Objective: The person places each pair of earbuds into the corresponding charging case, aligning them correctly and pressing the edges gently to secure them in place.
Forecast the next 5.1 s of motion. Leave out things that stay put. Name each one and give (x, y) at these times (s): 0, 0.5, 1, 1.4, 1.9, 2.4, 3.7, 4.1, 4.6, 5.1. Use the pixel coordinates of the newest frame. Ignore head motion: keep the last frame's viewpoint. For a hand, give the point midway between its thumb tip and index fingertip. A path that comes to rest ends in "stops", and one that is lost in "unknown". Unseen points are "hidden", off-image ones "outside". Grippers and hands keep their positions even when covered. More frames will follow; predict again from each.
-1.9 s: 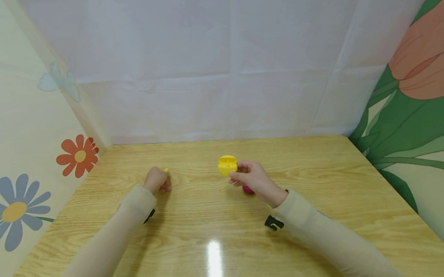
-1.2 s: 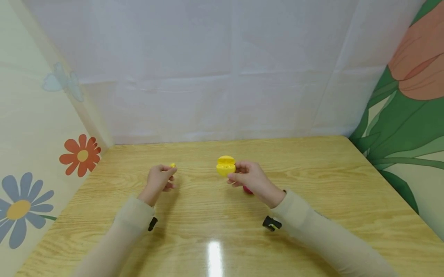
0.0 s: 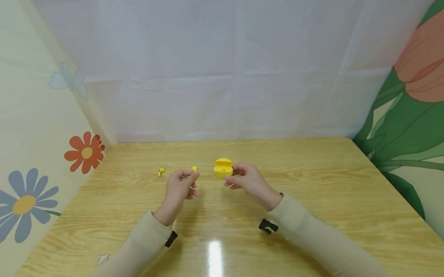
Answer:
yellow earbud: (194, 168) (197, 168) (205, 166) (210, 166) (213, 165) (217, 166) (218, 167) hidden hidden hidden
left hand: (200, 175) (203, 175) (212, 173) (217, 173) (220, 172) (223, 172) (223, 172) (219, 171) (199, 171) (182, 173)

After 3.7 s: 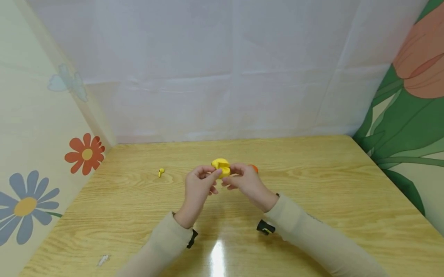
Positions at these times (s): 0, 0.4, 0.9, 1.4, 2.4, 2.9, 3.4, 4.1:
left hand: (222, 171) (219, 170) (199, 170) (181, 173) (163, 175) stops

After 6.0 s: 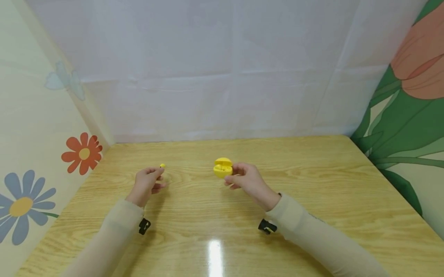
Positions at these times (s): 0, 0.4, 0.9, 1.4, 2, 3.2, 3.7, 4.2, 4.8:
yellow earbud: (162, 166) (168, 166) (174, 168) (179, 170) (185, 169) (202, 168) (212, 167) (217, 166) (224, 168)
left hand: (165, 171) (169, 171) (176, 173) (181, 174) (188, 175) (205, 173) (214, 173) (221, 171) (227, 172)

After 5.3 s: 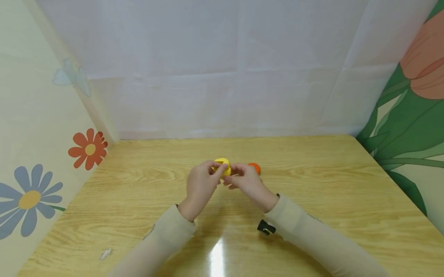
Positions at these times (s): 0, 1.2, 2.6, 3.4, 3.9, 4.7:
yellow earbud charging case: (223, 166) (224, 168) (228, 170) (234, 163) (237, 159) (243, 151)
left hand: (228, 168) (220, 162) (224, 164) (232, 162) (235, 158) (242, 151)
right hand: (226, 176) (229, 175) (233, 174) (243, 163) (247, 159) (253, 152)

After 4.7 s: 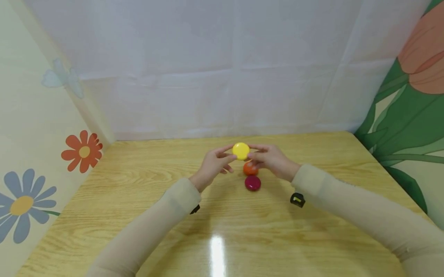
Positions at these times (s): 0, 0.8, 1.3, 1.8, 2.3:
left hand: (240, 151) (245, 148) (246, 147) (249, 148) (249, 150)

